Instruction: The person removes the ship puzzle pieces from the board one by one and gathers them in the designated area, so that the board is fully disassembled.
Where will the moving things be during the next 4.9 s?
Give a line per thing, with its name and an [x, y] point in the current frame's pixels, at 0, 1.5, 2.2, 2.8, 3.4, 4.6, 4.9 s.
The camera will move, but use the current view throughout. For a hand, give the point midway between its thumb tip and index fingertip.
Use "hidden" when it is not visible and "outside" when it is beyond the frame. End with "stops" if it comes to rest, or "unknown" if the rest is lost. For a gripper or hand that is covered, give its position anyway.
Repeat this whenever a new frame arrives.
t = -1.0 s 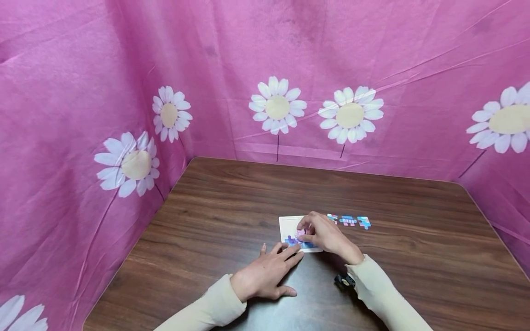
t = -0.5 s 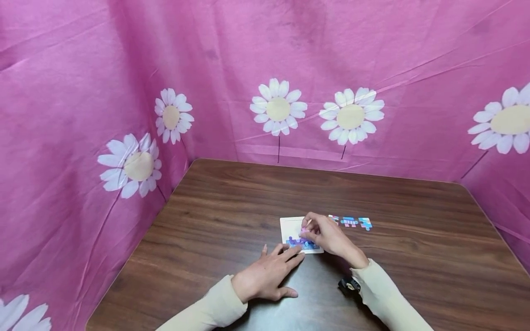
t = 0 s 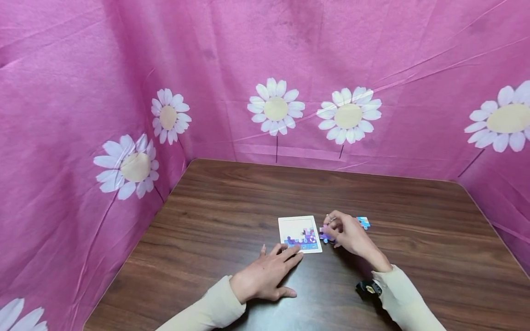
pink cross-shaped centre puzzle piece: [328, 233] [349, 238] stops
right hand: [331, 230] [353, 237] [344, 227] [318, 226] [311, 234] stops

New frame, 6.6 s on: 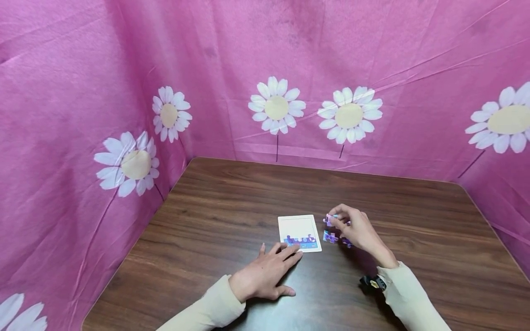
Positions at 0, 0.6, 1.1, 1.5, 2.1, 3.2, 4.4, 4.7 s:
pink and purple edge puzzle piece: [332, 221] [350, 226] [365, 235] [367, 239] [367, 240] hidden [368, 241] [368, 241]
right hand: [336, 220] [355, 225] [369, 235] [374, 240] [375, 240] [350, 227] [301, 234] [298, 236]

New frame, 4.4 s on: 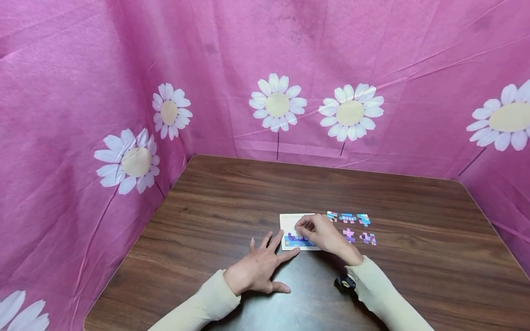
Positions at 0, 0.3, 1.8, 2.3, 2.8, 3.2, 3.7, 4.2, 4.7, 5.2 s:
blue corner puzzle piece with dark purple tab: [291, 239] [291, 239] [291, 240] [292, 239] [292, 240] [295, 237] [316, 237] [328, 243] [329, 250] [330, 251]
right hand: [302, 231] [299, 233] [300, 236] [301, 237] [300, 236] [303, 233] [324, 233] [333, 242] [336, 249] [336, 250]

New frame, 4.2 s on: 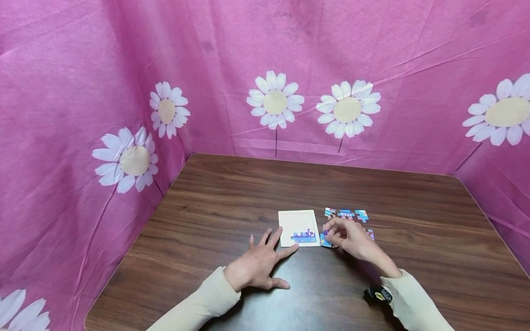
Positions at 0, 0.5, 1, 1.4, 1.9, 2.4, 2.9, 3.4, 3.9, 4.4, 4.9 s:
blue corner puzzle piece with dark purple tab: [326, 239] [327, 246] stops
right hand: [331, 238] [335, 245] [334, 246] [329, 238] [315, 229] [310, 231] [308, 232] stops

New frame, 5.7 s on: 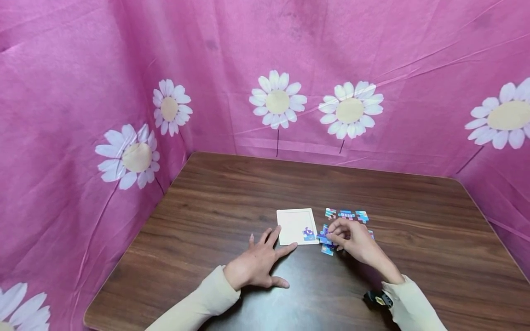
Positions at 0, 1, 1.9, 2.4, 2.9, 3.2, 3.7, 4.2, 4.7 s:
wide blue and purple edge puzzle piece: [325, 238] [348, 251] stops
right hand: [335, 238] [357, 250] [349, 241] [324, 231] [316, 233] [314, 233] [312, 235] [308, 235] [304, 234]

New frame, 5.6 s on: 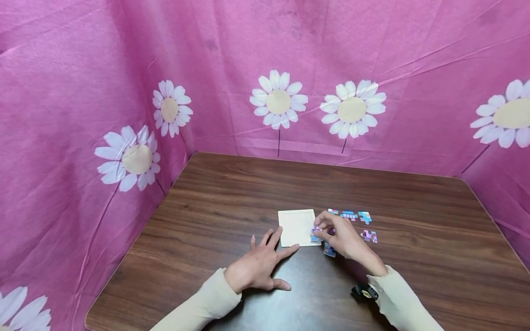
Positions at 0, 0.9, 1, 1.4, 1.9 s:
blue corner puzzle piece with purple-white pattern: [316, 234] [358, 245] [362, 246] [370, 252] [370, 253]
right hand: [322, 233] [364, 243] [366, 244] [375, 251] [376, 252]

